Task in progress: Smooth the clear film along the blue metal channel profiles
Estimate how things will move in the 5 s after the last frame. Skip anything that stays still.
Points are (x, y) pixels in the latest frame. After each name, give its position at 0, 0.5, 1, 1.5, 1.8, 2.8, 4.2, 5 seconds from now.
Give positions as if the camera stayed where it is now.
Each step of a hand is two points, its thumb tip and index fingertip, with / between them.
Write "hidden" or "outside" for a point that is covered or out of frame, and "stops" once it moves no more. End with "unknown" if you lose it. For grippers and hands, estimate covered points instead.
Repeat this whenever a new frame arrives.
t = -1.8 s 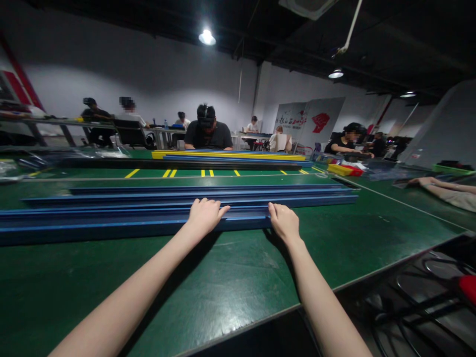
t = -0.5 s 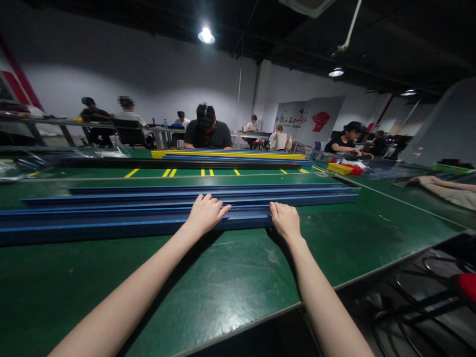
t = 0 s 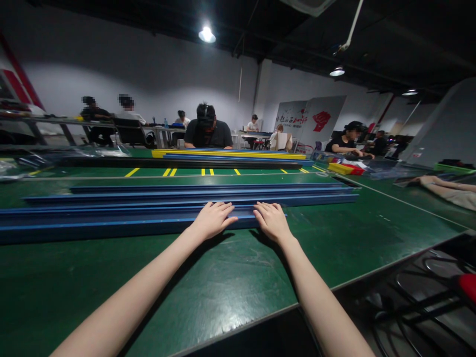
left hand: (237, 219)/(236, 210) (227, 204)/(216, 210) (240, 215)/(238, 209) (242, 223)/(243, 213) (243, 227)/(245, 214) (247, 224)/(248, 211) (244, 218)/(237, 210) (241, 215)/(236, 210)
right hand: (254, 212)/(253, 207) (270, 205)/(266, 208) (270, 206)/(266, 208) (269, 207)/(265, 207) (268, 207)/(265, 208) (264, 209)/(261, 210) (266, 211)/(264, 211) (272, 207)/(269, 208)

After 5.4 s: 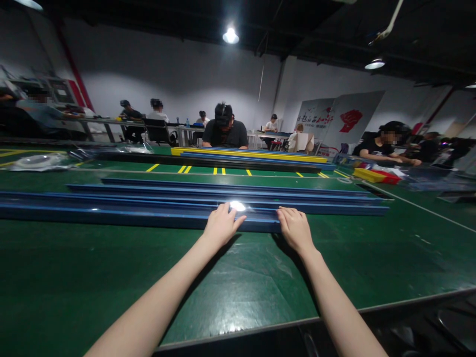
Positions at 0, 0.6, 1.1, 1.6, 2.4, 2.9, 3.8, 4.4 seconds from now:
left hand: (244, 217)/(237, 212) (224, 205)/(213, 204) (246, 223)/(242, 211) (245, 221)/(241, 213) (244, 220)/(239, 211) (244, 219)/(238, 211) (249, 225)/(244, 216) (250, 228)/(250, 219)
right hand: (279, 213)/(275, 214) (278, 213)/(275, 213) (263, 223)/(261, 212) (269, 217)/(265, 212) (295, 210)/(291, 213) (296, 212)/(292, 226) (295, 210)/(290, 221) (287, 214)/(289, 221)

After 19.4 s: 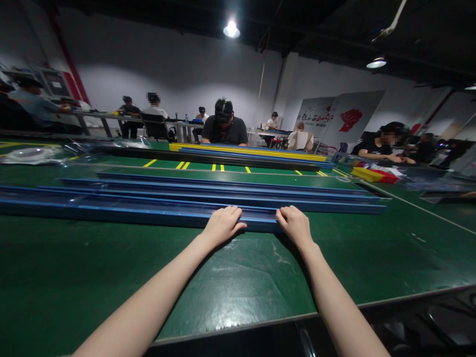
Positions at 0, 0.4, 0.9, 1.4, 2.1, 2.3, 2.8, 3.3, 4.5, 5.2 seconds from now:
right hand: (278, 211)/(281, 222) (278, 210)/(281, 222) (271, 213)/(273, 219) (271, 213)/(272, 221) (271, 212)/(272, 221) (272, 211)/(272, 220) (270, 211)/(273, 218) stops

